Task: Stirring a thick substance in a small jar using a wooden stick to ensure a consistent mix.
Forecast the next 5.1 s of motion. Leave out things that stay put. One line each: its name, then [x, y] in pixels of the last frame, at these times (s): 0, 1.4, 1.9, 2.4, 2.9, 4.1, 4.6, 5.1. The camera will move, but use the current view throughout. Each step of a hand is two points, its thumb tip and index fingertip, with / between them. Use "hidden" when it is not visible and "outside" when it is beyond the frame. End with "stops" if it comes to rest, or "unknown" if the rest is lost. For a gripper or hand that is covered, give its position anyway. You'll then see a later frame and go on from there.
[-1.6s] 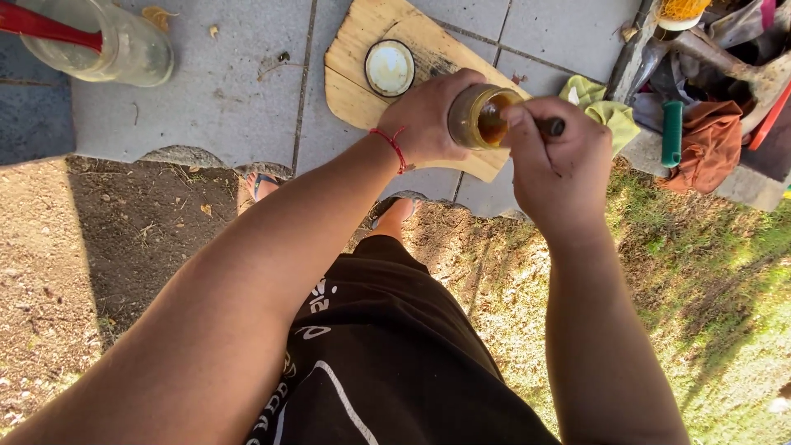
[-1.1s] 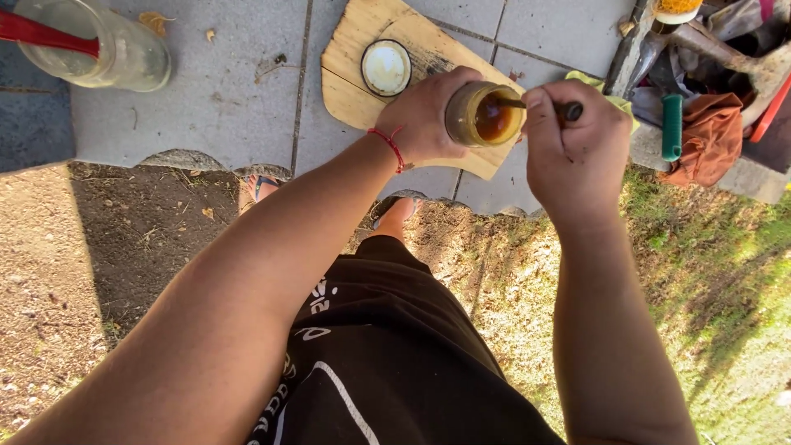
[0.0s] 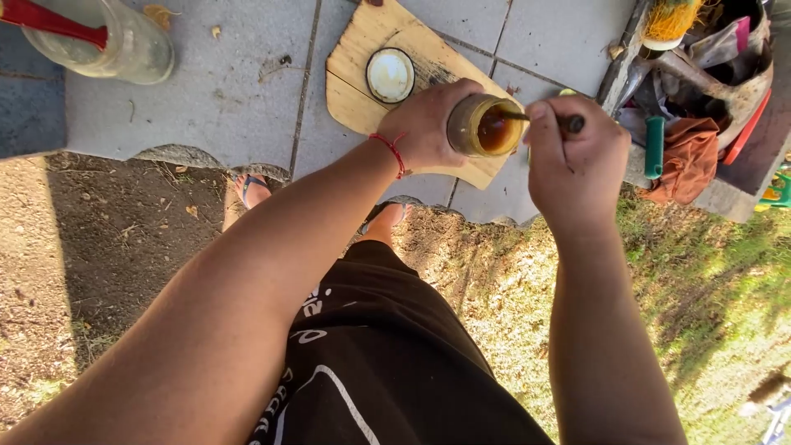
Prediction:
wooden stirring stick: [535, 119] [538, 126] [539, 133] [525, 132] [511, 127] [505, 127] [522, 121] [567, 153]
right hand: [544, 105]/[527, 131] [539, 114]/[527, 139] [545, 125]/[554, 141] [526, 128]/[524, 138] [561, 129]/[548, 162] [542, 119]/[538, 163] [581, 122]/[560, 169] [611, 158]/[626, 216]

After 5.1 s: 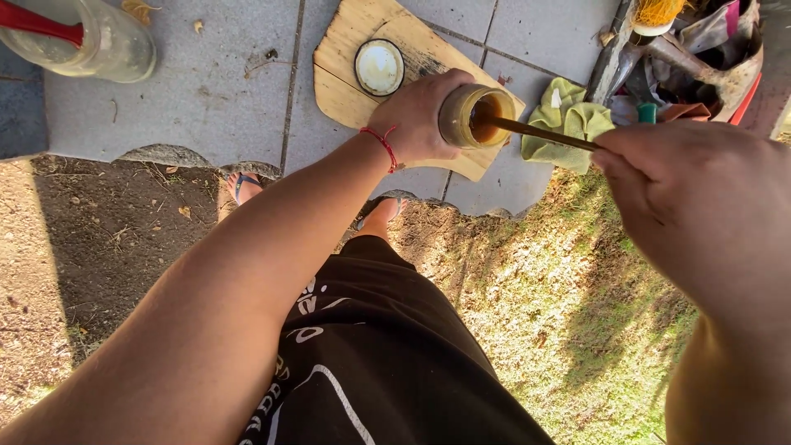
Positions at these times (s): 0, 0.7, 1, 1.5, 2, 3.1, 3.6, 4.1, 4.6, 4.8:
wooden stirring stick: [562, 138] [567, 148] [503, 113] [526, 105] [522, 140] [529, 125] [516, 135] [568, 125] [591, 108] [572, 123]
right hand: [606, 143]/[623, 201] [605, 159]/[623, 197] [533, 105]/[547, 162] [513, 105]/[508, 113] [522, 132]/[525, 160] [534, 119]/[525, 146] [515, 124]/[507, 148] [603, 110]/[585, 123] [659, 88]/[649, 106] [628, 111]/[611, 124]

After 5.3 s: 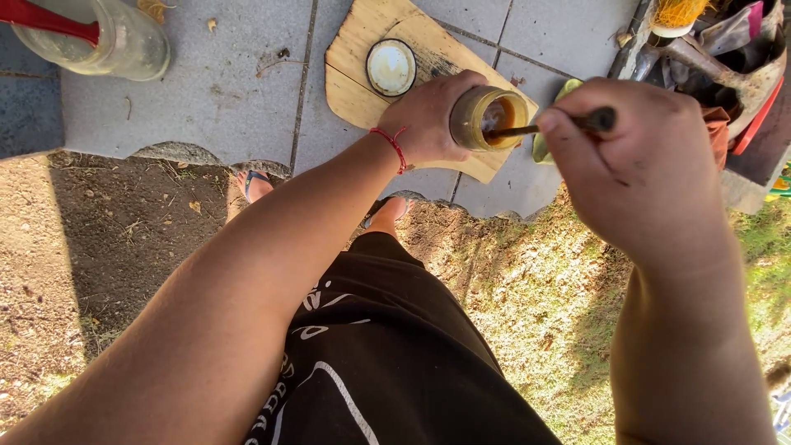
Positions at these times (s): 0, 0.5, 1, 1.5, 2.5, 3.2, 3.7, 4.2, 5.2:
right hand: [547, 110]/[556, 151] [545, 119]/[541, 122] [544, 104]/[534, 135] [522, 101]/[515, 132] [547, 112]/[536, 150] [522, 123]/[514, 160] [551, 114]/[534, 127] [535, 101]/[519, 107] [555, 111]/[537, 119]

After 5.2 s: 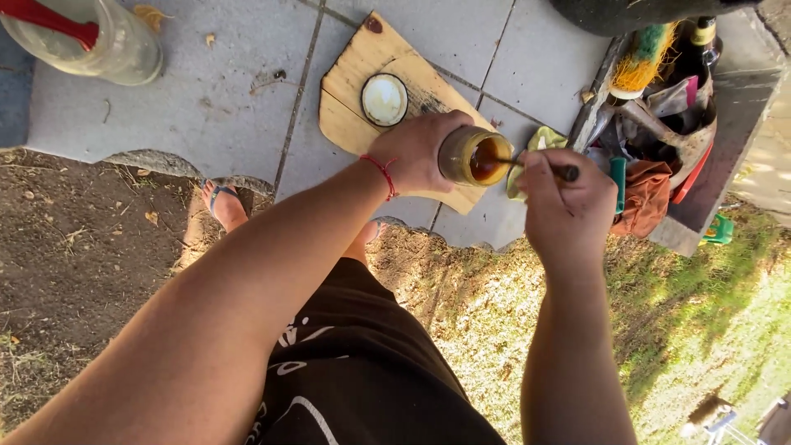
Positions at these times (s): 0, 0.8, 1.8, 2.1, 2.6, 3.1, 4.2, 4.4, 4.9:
wooden stirring stick: [529, 164] [527, 158] [530, 164] [527, 154] [512, 177] [526, 170] [559, 200] [518, 176] [516, 174]
right hand: [538, 155]/[522, 162] [514, 148]/[505, 149] [533, 154]/[517, 163] [536, 146]/[518, 156] [503, 171]/[489, 180] [534, 158]/[516, 171] [593, 207]/[584, 207] [515, 164]/[502, 172] [519, 162]/[507, 175]

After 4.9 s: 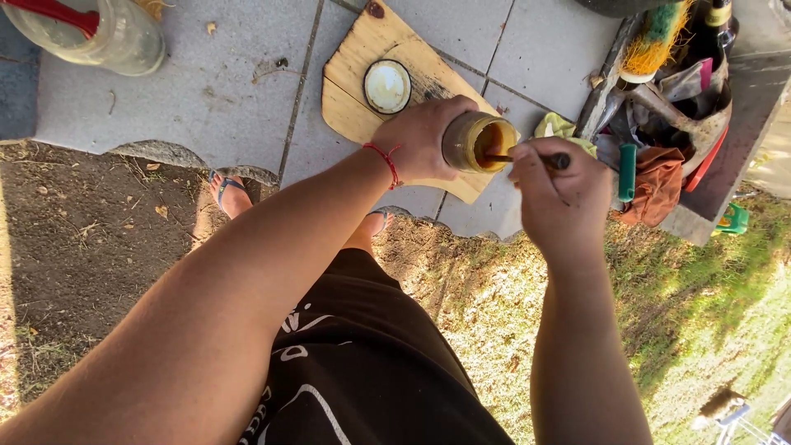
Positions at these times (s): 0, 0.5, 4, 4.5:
wooden stirring stick: [522, 159] [524, 137] [529, 142] [533, 156]
right hand: [525, 147]/[512, 160] [524, 123]/[507, 139] [527, 141]/[523, 144] [535, 156]/[524, 153]

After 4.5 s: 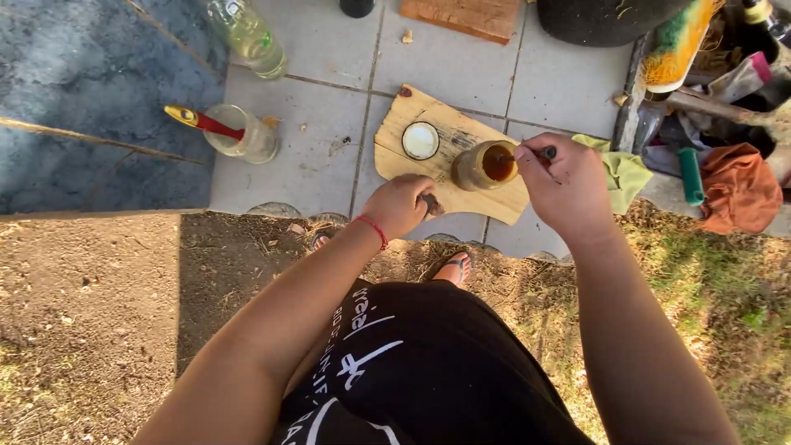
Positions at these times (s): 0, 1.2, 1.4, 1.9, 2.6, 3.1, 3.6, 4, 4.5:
wooden stirring stick: [526, 156] [522, 158] [520, 160] [556, 163] [532, 153] [529, 160] [523, 160] [523, 151] [522, 159]
left hand: [419, 200]/[431, 189] [481, 203]/[494, 153] [482, 200]/[494, 152] [461, 207]/[489, 126] [461, 200]/[486, 134] [460, 201]/[486, 138] [465, 194]/[482, 156] [476, 202]/[483, 156] [475, 198]/[483, 156]
right hand: [528, 155]/[519, 155] [519, 153]/[512, 167] [514, 161]/[505, 169] [583, 147]/[568, 154] [534, 144]/[525, 150] [539, 148]/[529, 157] [523, 152]/[518, 155] [520, 145]/[512, 152] [512, 157]/[508, 164]

